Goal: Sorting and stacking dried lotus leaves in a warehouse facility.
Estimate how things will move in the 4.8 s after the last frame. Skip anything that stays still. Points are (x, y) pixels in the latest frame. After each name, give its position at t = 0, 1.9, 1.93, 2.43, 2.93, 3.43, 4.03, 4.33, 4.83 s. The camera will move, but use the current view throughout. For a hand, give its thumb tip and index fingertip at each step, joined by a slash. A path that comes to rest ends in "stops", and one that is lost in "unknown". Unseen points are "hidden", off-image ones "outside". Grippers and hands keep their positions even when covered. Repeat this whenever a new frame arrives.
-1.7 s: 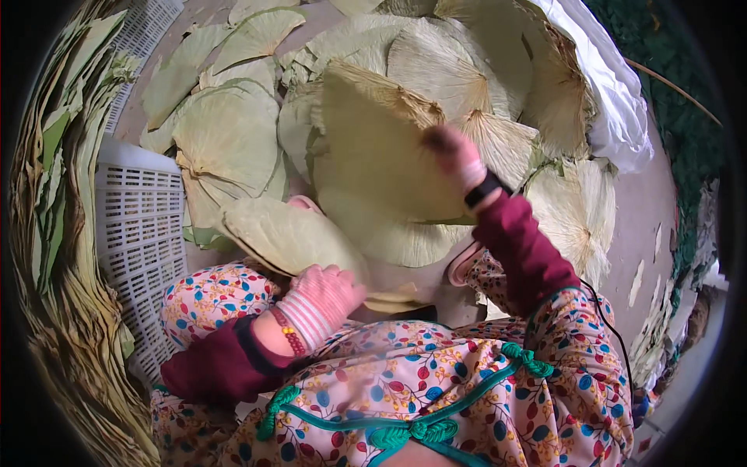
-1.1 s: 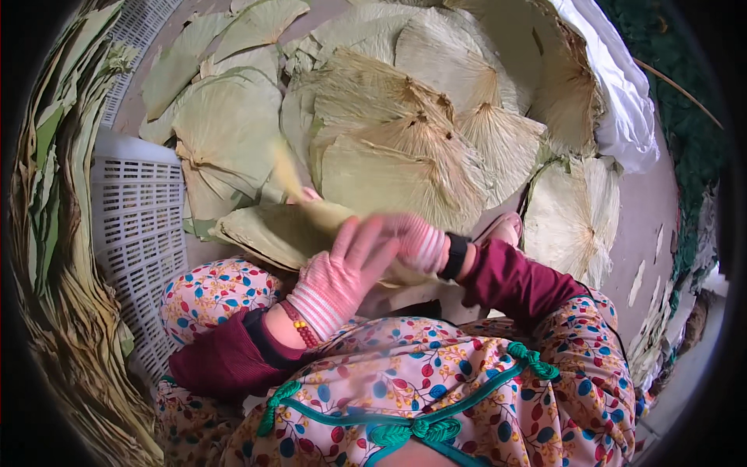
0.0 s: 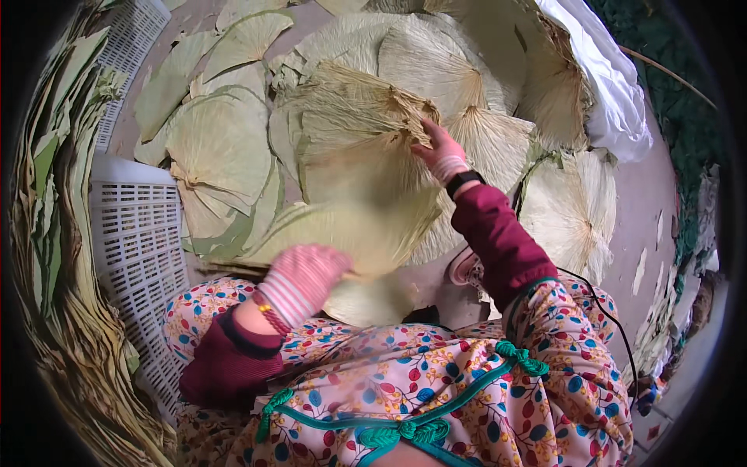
stack of folded dried lotus leaves: (344, 239) (267, 251) (267, 251) (297, 245) (226, 166) (279, 239) (326, 238) (246, 127) (291, 196)
fan-shaped dried lotus leaf: hidden (381, 185) (381, 185) (373, 164) (332, 261) (377, 238) (350, 296) (308, 273) (395, 200)
left hand: (333, 265)/(340, 255) (326, 268)/(352, 231) (327, 268)/(353, 231) (325, 268)/(334, 254) (237, 208)/(232, 182) (329, 263)/(332, 226) (313, 225)/(303, 200) (169, 171)/(167, 162) (316, 263)/(324, 248)
right hand: (411, 149)/(415, 133) (349, 274)/(342, 258) (349, 273)/(343, 260) (440, 129)/(437, 128) (348, 266)/(334, 258) (349, 258)/(337, 242) (352, 225)/(355, 209) (352, 302)/(341, 257) (360, 321)/(348, 297)

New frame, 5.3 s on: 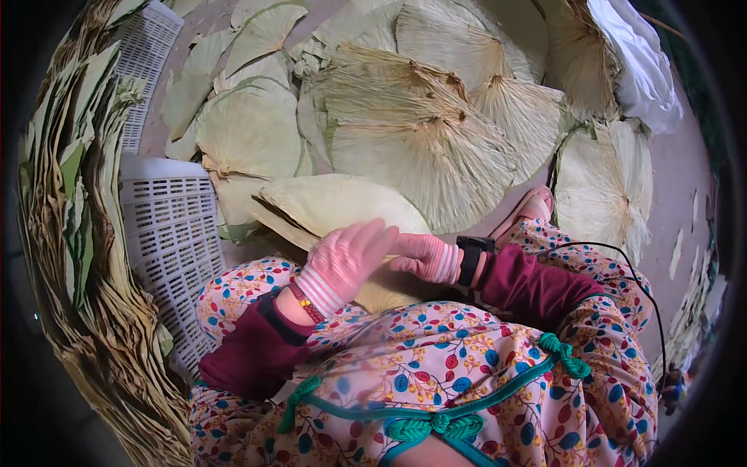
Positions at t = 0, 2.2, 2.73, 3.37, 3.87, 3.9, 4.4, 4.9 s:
stack of folded dried lotus leaves: (333, 216) (371, 198) (345, 213) (300, 226) (340, 219) (339, 222) (328, 226) (210, 105)
fan-shaped dried lotus leaf: hidden (410, 111) (398, 148) (332, 187) hidden hidden hidden hidden
fan-shaped dried lotus leaf: hidden hidden hidden (387, 125) (383, 122) (381, 124) (418, 99) (333, 170)
left hand: (378, 256)/(384, 241) (349, 236)/(356, 230) (370, 239)/(379, 219) (372, 240)/(392, 216) (366, 250)/(374, 237) (366, 251)/(373, 239) (357, 258)/(364, 251) (192, 192)/(162, 176)
right hand: (394, 264)/(379, 244) (459, 136)/(458, 137) (417, 135)/(417, 111) (389, 206)/(375, 191) (419, 103)/(421, 97) (418, 98)/(420, 92) (470, 72)/(470, 58) (395, 222)/(378, 206)

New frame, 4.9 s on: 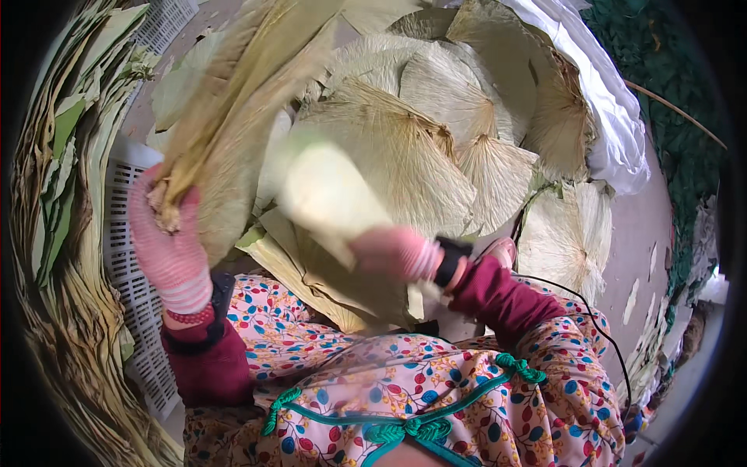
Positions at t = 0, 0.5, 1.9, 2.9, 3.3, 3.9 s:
stack of folded dried lotus leaves: (239, 105) (351, 224) (329, 248) (341, 237) (337, 235) (330, 248)
fan-shaped dried lotus leaf: (391, 158) (357, 134) hidden hidden hidden hidden
fan-shaped dried lotus leaf: hidden hidden hidden (377, 148) (381, 154) (414, 152)
left hand: (198, 190)/(170, 165) (300, 255)/(310, 234) (319, 265)/(329, 238) (349, 270)/(368, 258) (348, 263)/(364, 234) (343, 278)/(359, 259)
right hand: (378, 256)/(363, 239) (410, 125)/(412, 116) (452, 149)/(452, 140) (409, 177)/(414, 170) (409, 155)/(417, 138) (471, 133)/(469, 122)

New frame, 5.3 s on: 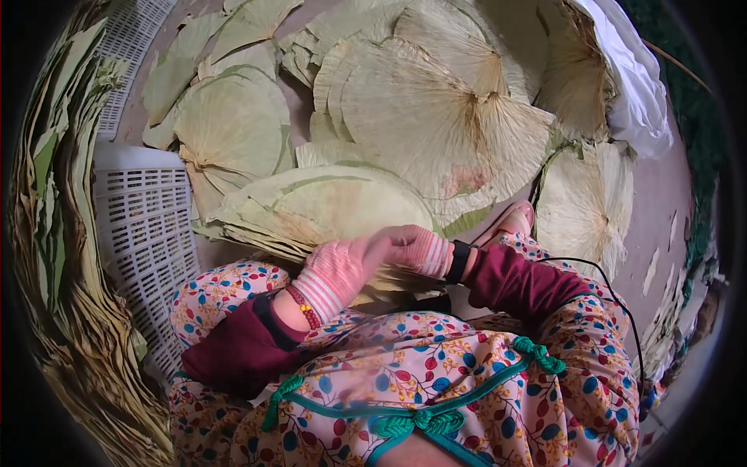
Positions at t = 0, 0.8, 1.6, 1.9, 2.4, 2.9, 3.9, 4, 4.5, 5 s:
stack of folded dried lotus leaves: (321, 222) (337, 222) (335, 212) (321, 220) (325, 227) (339, 226) (325, 219) (337, 208) (361, 206) (348, 213)
fan-shaped dried lotus leaf: (409, 123) (405, 114) (340, 190) (341, 194) (344, 134) hidden hidden hidden hidden hidden
fan-shaped dried lotus leaf: hidden hidden (384, 103) (384, 103) (384, 103) (384, 103) (336, 168) (337, 182) hidden hidden
fan-shaped dried lotus leaf: (509, 137) (509, 137) (509, 137) (509, 137) (509, 137) (509, 137) (509, 137) (509, 137) (478, 161) hidden
fan-shaped dried lotus leaf: (447, 46) (447, 46) (447, 46) (447, 46) (447, 46) (447, 46) (447, 46) (447, 46) (447, 46) (433, 73)
left hand: (360, 266)/(378, 240) (360, 258)/(381, 237) (368, 248)/(388, 229) (364, 259)/(384, 234) (355, 260)/(377, 231) (356, 252)/(372, 229) (356, 242)/(387, 215) (355, 246)/(382, 216) (360, 248)/(382, 219) (362, 252)/(386, 226)
right hand: (379, 254)/(368, 249) (464, 108)/(468, 97) (392, 227)/(383, 228) (393, 219)/(392, 220) (404, 199)/(392, 184) (406, 159)/(405, 146) (382, 200)/(375, 187) (384, 222)/(374, 212) (503, 113)/(502, 106) (473, 67)/(477, 63)

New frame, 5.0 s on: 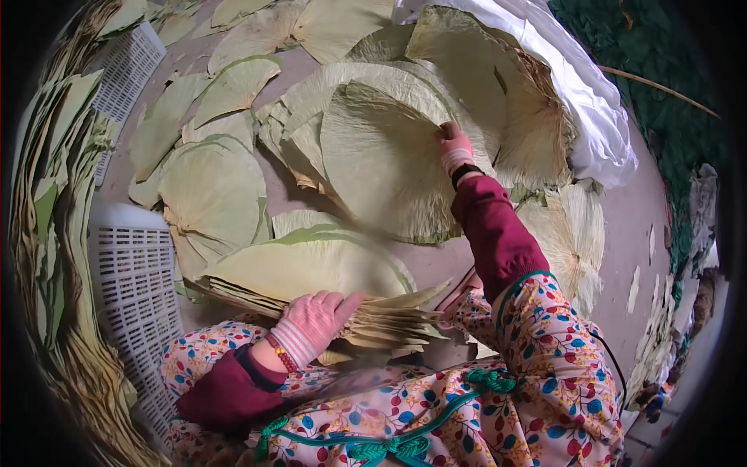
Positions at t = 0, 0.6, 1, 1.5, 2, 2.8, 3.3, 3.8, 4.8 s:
stack of folded dried lotus leaves: (321, 284) (318, 305) (301, 303) (299, 301) (307, 292) (306, 293) (182, 189) (289, 256) (287, 269)
fan-shaped dried lotus leaf: hidden (366, 166) (359, 158) (302, 236) hidden hidden hidden hidden hidden
fan-shaped dried lotus leaf: hidden hidden hidden hidden hidden (355, 157) (355, 157) (328, 130) (358, 84)
left hand: (335, 318)/(356, 295) (331, 321)/(354, 293) (342, 328)/(364, 307) (334, 319)/(358, 297) (334, 319)/(359, 295) (319, 314)/(345, 284) (159, 243)/(111, 223) (260, 278)/(260, 244) (319, 301)/(343, 278)
right hand: (436, 135)/(440, 129) (383, 239)/(377, 222) (343, 231)/(355, 229) (358, 282)/(339, 253) (364, 227)/(357, 190) (375, 255)/(366, 246) (363, 330)/(357, 289) (406, 229)/(405, 213) (407, 92)/(408, 85)

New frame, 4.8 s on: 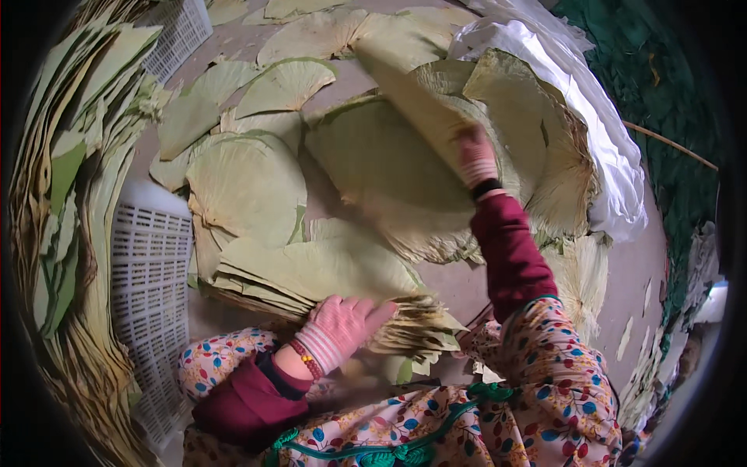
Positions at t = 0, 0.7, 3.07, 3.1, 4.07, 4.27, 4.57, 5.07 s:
stack of folded dried lotus leaves: (333, 286) (338, 305) (463, 242) (472, 253) (529, 242) (527, 244) (527, 188) (493, 265)
fan-shaped dried lotus leaf: (420, 111) (374, 306) hidden hidden hidden hidden hidden hidden
fan-shaped dried lotus leaf: hidden hidden hidden hidden hidden hidden (574, 303) (596, 331)
left hand: (361, 322)/(390, 302) (380, 352)/(406, 341) (465, 280)/(461, 273) (466, 281)/(466, 274) (511, 284)/(503, 273) (494, 282)/(498, 263) (488, 242)/(484, 246) (486, 267)/(484, 264)
right hand: (463, 128)/(464, 121) (393, 335)/(388, 317) (487, 287)/(478, 284) (488, 287)/(479, 284) (522, 296)/(528, 298) (543, 293)/(542, 305) (641, 322)/(639, 304) (661, 321)/(654, 325)

